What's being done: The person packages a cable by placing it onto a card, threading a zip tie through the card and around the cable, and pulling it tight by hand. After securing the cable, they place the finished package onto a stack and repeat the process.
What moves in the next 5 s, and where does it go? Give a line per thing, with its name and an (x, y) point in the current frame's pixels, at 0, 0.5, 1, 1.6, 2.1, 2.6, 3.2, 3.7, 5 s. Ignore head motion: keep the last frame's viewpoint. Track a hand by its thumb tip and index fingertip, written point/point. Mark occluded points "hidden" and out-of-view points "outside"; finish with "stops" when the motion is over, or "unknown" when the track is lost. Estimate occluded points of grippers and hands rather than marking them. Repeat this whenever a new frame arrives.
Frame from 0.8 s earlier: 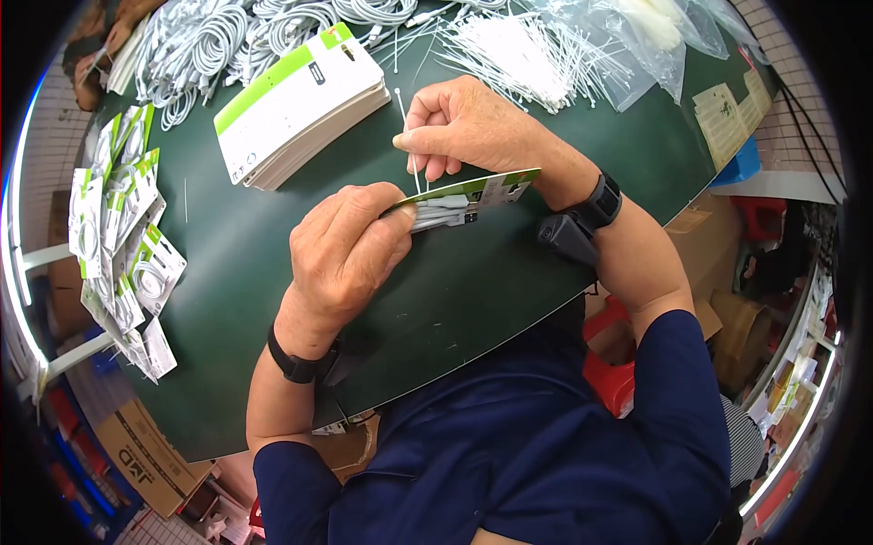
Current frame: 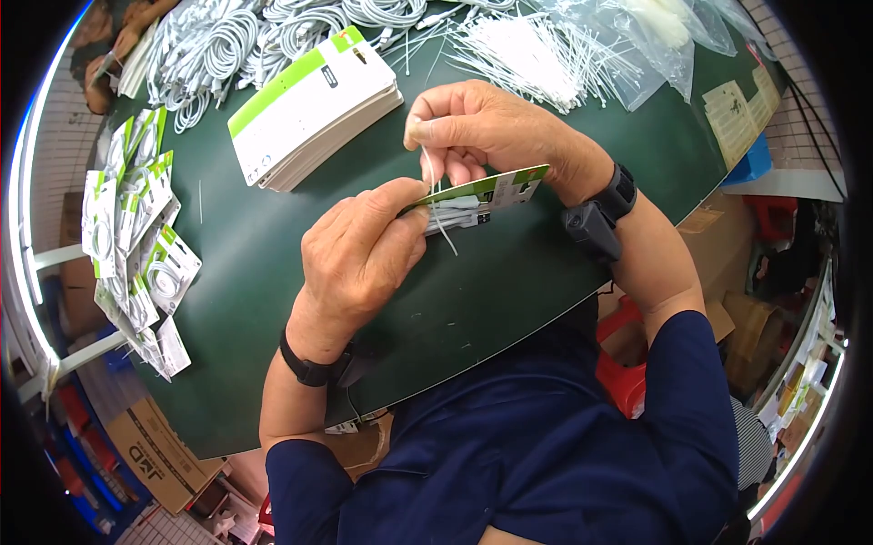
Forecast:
green and white packaging card: (471, 193) (463, 202) (419, 204) (400, 221) (409, 223) (410, 225) (411, 225) (397, 226) (397, 216)
coiled white USB cable: (452, 214) (449, 224) (399, 217) (388, 217) (397, 217) (401, 221) (404, 222) (390, 223) (387, 220)
white zip tie: (432, 191) (426, 189) (364, 144) (356, 144) (349, 148) (356, 141) (362, 141) (353, 174) (369, 199)
left hand: (414, 220)/(414, 215) (417, 227)/(415, 225) (367, 212)/(360, 194) (362, 196)/(359, 181) (375, 196)/(369, 188) (377, 207)/(375, 193) (374, 210)/(374, 199) (366, 204)/(369, 180) (360, 206)/(373, 182)
right hand: (421, 163)/(425, 166) (423, 195)/(413, 192) (427, 91)/(428, 78) (359, 174)/(369, 156) (355, 166)/(370, 156) (359, 156)/(372, 150) (356, 154)/(370, 145) (364, 179)/(343, 168) (397, 208)/(379, 224)

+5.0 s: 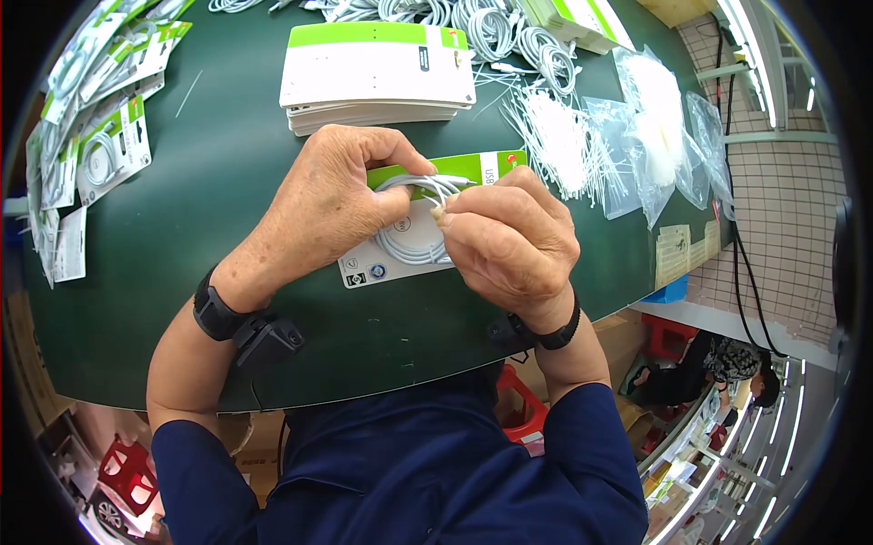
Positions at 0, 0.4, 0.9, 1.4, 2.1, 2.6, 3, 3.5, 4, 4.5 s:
green and white packaging card: (428, 221) (423, 219) (422, 220) (418, 221) (464, 216) (426, 203) (429, 206) (478, 258) (520, 280) (483, 264)
coiled white USB cable: (416, 219) (413, 216) (412, 218) (408, 222) (426, 221) (408, 215) (403, 217) (455, 269) (506, 291) (469, 279)
left hand: (397, 193)/(419, 178) (395, 188)/(418, 173) (397, 190)/(420, 176) (398, 195)/(416, 182) (388, 188)/(415, 170) (411, 191)/(408, 164) (414, 195)/(411, 160) (453, 239)/(488, 204) (493, 278)/(525, 257) (460, 262)/(469, 247)
right hand: (448, 214)/(450, 223) (447, 217)/(447, 226) (443, 214)/(442, 223) (439, 224)/(430, 220) (478, 182)/(457, 152) (422, 199)/(428, 171) (437, 120)/(424, 113) (444, 169)/(445, 171) (462, 174)/(458, 179) (448, 176)/(445, 180)

